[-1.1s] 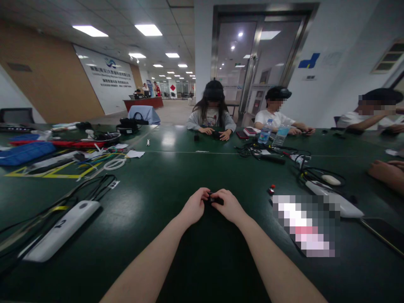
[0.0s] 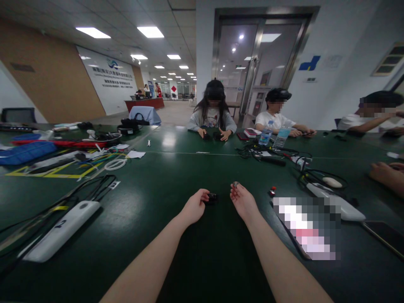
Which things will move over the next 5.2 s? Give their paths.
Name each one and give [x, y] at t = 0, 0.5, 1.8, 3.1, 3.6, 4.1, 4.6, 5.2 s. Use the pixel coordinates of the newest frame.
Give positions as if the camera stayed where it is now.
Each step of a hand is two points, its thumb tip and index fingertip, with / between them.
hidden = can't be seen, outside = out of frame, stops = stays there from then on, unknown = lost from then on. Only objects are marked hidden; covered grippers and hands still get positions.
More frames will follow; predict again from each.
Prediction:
small black plastic part: [212, 198] [212, 197] [143, 195] stops
small silver metal piece: [235, 184] [224, 186] hidden hidden hidden hidden hidden hidden
left hand: [202, 203]/[210, 194] [207, 198]/[211, 193] [138, 192]/[137, 193] [136, 197]/[136, 197] stops
right hand: [237, 184]/[235, 183] [226, 188]/[226, 184] [220, 196]/[217, 191] stops

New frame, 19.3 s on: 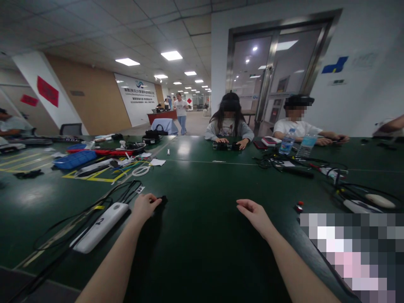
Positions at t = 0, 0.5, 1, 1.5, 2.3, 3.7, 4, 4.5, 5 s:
small black plastic part: [163, 200] [191, 200] [233, 210] [229, 214] [229, 213] [233, 211] [228, 210] [162, 204] [163, 206]
left hand: [160, 200]/[155, 202] [189, 201]/[188, 198] [232, 212]/[233, 208] [222, 214]/[225, 208] [223, 218]/[229, 211] [236, 213]/[237, 210] [231, 211]/[229, 211] [161, 199]/[158, 200] [158, 203]/[155, 205]
right hand: [240, 207]/[237, 202] [240, 208]/[237, 202] [237, 218]/[232, 206] [235, 222]/[230, 209] [239, 206]/[235, 203] [238, 209]/[235, 205] [243, 201]/[239, 200] stops

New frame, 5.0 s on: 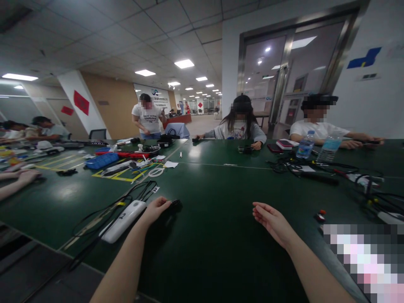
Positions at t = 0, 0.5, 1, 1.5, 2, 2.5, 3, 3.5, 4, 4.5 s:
small black plastic part: [176, 205] [176, 206] [177, 206] [177, 206] [175, 206] [175, 206] [173, 205] [205, 202] [246, 214] [245, 214]
left hand: [172, 202]/[169, 205] [173, 206]/[173, 205] [175, 208]/[175, 206] [174, 207]/[174, 207] [171, 204]/[172, 205] [167, 206]/[169, 202] [168, 207]/[169, 198] [201, 207]/[203, 196] [239, 220]/[244, 208] [238, 221]/[244, 209]
right hand: [257, 206]/[254, 204] [258, 207]/[254, 204] [257, 208]/[254, 204] [256, 208]/[254, 204] [257, 208]/[254, 204] [256, 209]/[254, 204] [257, 208]/[254, 204] [258, 209]/[254, 204] [257, 210]/[253, 203] [250, 224]/[245, 210]

